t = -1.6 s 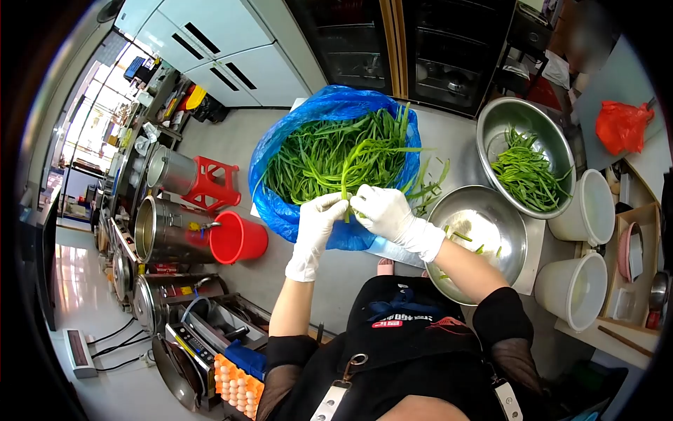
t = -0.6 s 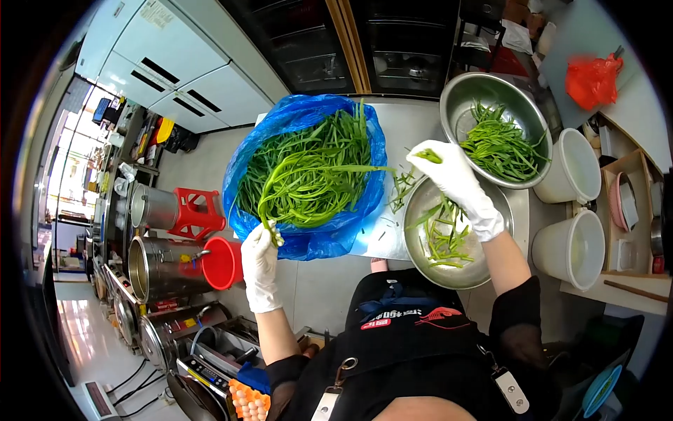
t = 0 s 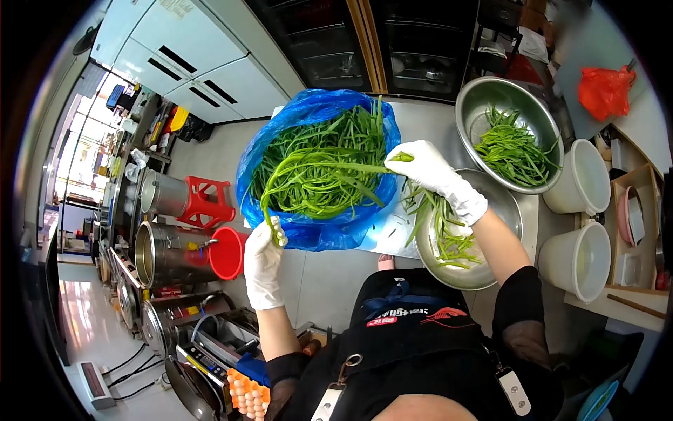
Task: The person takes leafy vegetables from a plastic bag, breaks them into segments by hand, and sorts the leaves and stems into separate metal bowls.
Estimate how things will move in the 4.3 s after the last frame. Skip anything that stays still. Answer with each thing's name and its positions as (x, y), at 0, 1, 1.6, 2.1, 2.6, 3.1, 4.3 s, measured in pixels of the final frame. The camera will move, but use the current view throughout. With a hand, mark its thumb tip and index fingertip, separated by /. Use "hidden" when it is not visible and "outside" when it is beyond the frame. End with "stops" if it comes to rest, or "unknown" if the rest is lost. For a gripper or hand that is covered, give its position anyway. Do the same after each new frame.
leafy water spinach stalk: (292, 166) (314, 179) (309, 150) (329, 155) (310, 167) (321, 166) (359, 186)
bunch of water spinach leaves: (429, 205) (427, 187) (443, 189) (408, 198) (435, 173) (422, 181) (404, 193)
left hand: (266, 227)/(275, 217) (285, 216)/(295, 208) (290, 196)/(298, 187) (307, 199)/(319, 190) (285, 221)/(295, 212) (292, 222)/(302, 213) (333, 218)/(342, 214)
right hand: (390, 165)/(390, 164) (395, 141)/(392, 140) (405, 148)/(405, 147) (372, 160)/(372, 158) (421, 136)/(422, 131) (385, 145)/(385, 143) (384, 154)/(381, 157)

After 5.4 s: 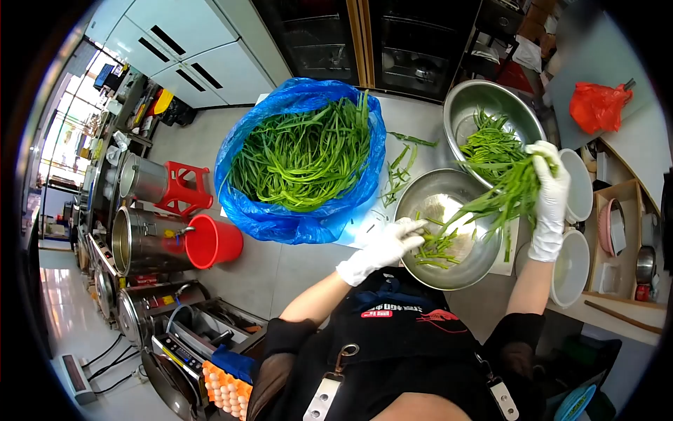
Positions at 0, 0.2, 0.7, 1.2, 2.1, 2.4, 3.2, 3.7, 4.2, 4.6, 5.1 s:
bunch of water spinach leaves: (513, 192) (513, 195) (469, 198) (455, 207) (379, 199) (391, 179) (457, 183) (479, 194) (478, 198) (483, 213) (464, 233)
leafy water spinach stalk: hidden hidden hidden (280, 129) (318, 160) (335, 139) (408, 155) (432, 169) (433, 171) (442, 167) (425, 175)
left hand: (419, 240)/(421, 223) (371, 215)/(368, 199) (273, 168)/(277, 163) (263, 161)/(262, 156) (300, 184)/(308, 183) (282, 154)/(316, 164) (354, 155)/(359, 152) (382, 163)/(386, 162) (385, 166)/(393, 165) (387, 174)/(388, 175) (382, 177)/(386, 175)
right hand: (534, 157)/(529, 151) (543, 168)/(538, 161) (490, 155)/(480, 152) (462, 158)/(457, 160) (348, 156)/(348, 147) (378, 136)/(379, 127) (452, 172)/(456, 163) (465, 188)/(472, 178) (469, 189)/(474, 181) (479, 188)/(483, 182) (453, 194)/(450, 199)

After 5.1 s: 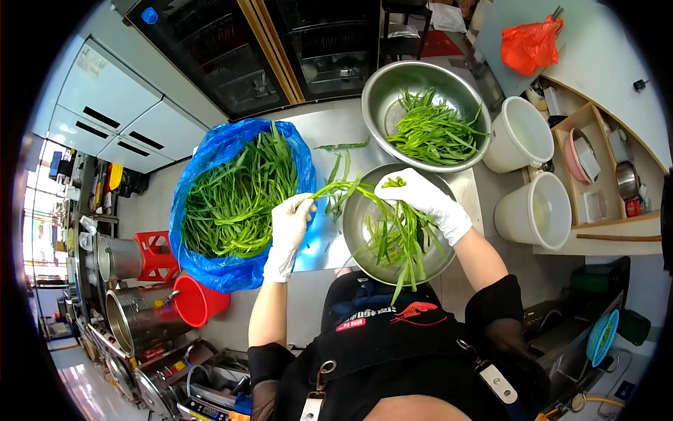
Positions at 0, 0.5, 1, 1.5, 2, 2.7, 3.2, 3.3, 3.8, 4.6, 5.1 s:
bunch of water spinach leaves: (405, 232) (390, 220) (373, 191) (433, 185) (420, 199) (388, 218) (351, 240) (350, 240) (345, 232) (313, 226) (312, 201)
leafy water spinach stalk: (349, 186) (348, 193) (333, 219) hidden hidden hidden hidden hidden hidden hidden hidden
leafy water spinach stalk: hidden hidden hidden hidden (242, 218) (245, 231) (248, 224) (246, 219) (252, 216) (272, 222) (276, 217)
left hand: (311, 201)/(315, 197) (316, 215)/(315, 211) (330, 222)/(334, 233) (355, 237)/(350, 215) (214, 226)/(219, 219) (219, 243)/(222, 234) (218, 243)/(227, 245) (214, 244)/(224, 245) (217, 245)/(226, 244) (248, 250)/(259, 245) (267, 230)/(276, 238)
right hand: (380, 197)/(380, 202) (388, 173)/(385, 176) (344, 226)/(337, 217) (453, 142)/(448, 140) (443, 149)/(437, 151) (402, 156)/(398, 159) (339, 190)/(340, 190) (336, 192)/(337, 191) (327, 189)/(328, 181) (294, 208)/(289, 198) (296, 212)/(284, 200)

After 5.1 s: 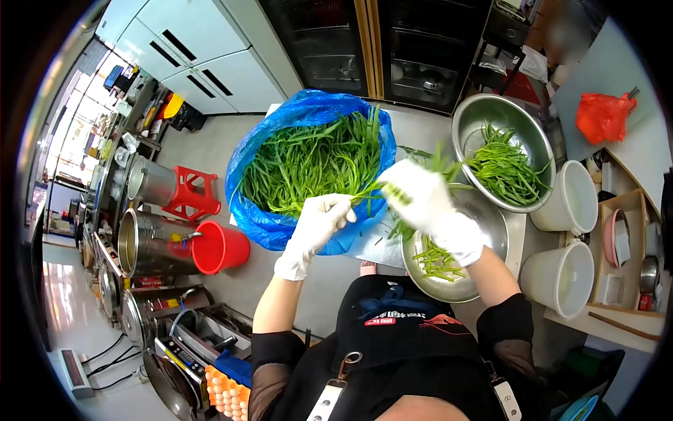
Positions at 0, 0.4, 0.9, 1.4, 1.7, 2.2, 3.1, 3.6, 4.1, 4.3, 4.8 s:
bunch of water spinach leaves: (421, 189) (437, 195) (465, 251) (494, 249) (575, 197) (521, 150) (493, 128) stops
leafy water spinach stalk: (366, 194) (384, 218) (452, 210) (468, 231) hidden hidden hidden hidden hidden hidden hidden
thick leafy water spinach stalk: hidden hidden hidden hidden hidden hidden hidden (323, 193) (336, 176) (336, 187) (327, 159)
left hand: (348, 203)/(354, 214) (378, 215)/(384, 223) (448, 208)/(449, 215) (465, 218)/(467, 223) (444, 252)/(450, 234) (431, 246)/(431, 230) (321, 207)/(321, 205) (308, 217)/(311, 212) (310, 201)/(306, 192) (319, 200)/(321, 190) (296, 181)/(297, 167)
right hand: (390, 196)/(385, 180) (391, 224)/(389, 214) (464, 212)/(464, 201) (493, 215)/(491, 209) (584, 173)/(584, 169) (486, 142)/(482, 138) (469, 181)/(467, 173) (434, 234)/(433, 227) (396, 208)/(392, 190) (355, 182)/(350, 168) (356, 160)/(352, 148)

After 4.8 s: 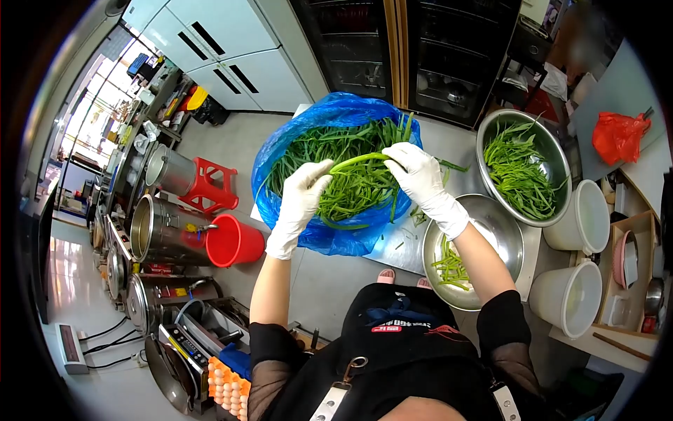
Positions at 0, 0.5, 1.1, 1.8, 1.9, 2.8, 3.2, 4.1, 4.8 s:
thick leafy water spinach stalk: (362, 159) (387, 149) (385, 165) (379, 168) (380, 172) (317, 158) (356, 168) (397, 191) (423, 211)
small bunch of water spinach leaves: hidden hidden hidden hidden hidden (445, 207) (437, 205) (450, 233) (464, 259)
left hand: (330, 178)/(332, 164) (363, 184)/(366, 181) (362, 191)/(365, 188) (352, 197)/(348, 189) (355, 200)/(353, 191) (275, 222)/(281, 215) (301, 226)/(305, 221) (357, 219)/(365, 217) (406, 219)/(421, 212)
right hand: (390, 163)/(387, 151) (375, 184)/(369, 170) (387, 185)/(387, 188) (365, 202)/(367, 198) (363, 208)/(367, 207) (437, 165)/(432, 170) (420, 177)/(414, 169) (442, 174)/(438, 174) (436, 215)/(434, 201)

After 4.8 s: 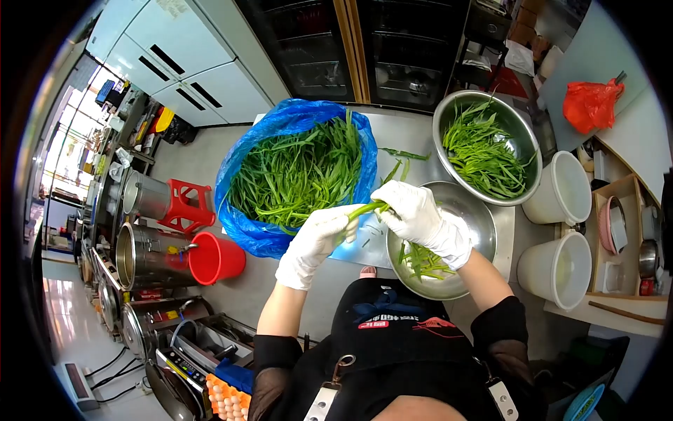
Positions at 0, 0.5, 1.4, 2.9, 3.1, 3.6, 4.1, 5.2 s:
small bunch of water spinach leaves: (419, 253) (436, 249) (464, 231) (400, 239) (405, 242) (410, 251) (416, 241) (428, 235)
leafy water spinach stalk: hidden hidden hidden (329, 183) (334, 183) (335, 177) (345, 164) (374, 160)
left hand: (348, 220)/(367, 210) (358, 219)/(391, 211) (301, 211)/(300, 210) (307, 193)/(316, 194) (315, 193)/(326, 194) (317, 180)/(334, 188) (330, 191)/(335, 188) (350, 184)/(351, 180)
right hand: (384, 210)/(378, 197) (413, 194)/(405, 194) (469, 166)/(458, 162) (354, 187)/(348, 175) (360, 182)/(358, 172) (362, 182)/(360, 174) (383, 173)/(384, 169) (405, 173)/(407, 166)

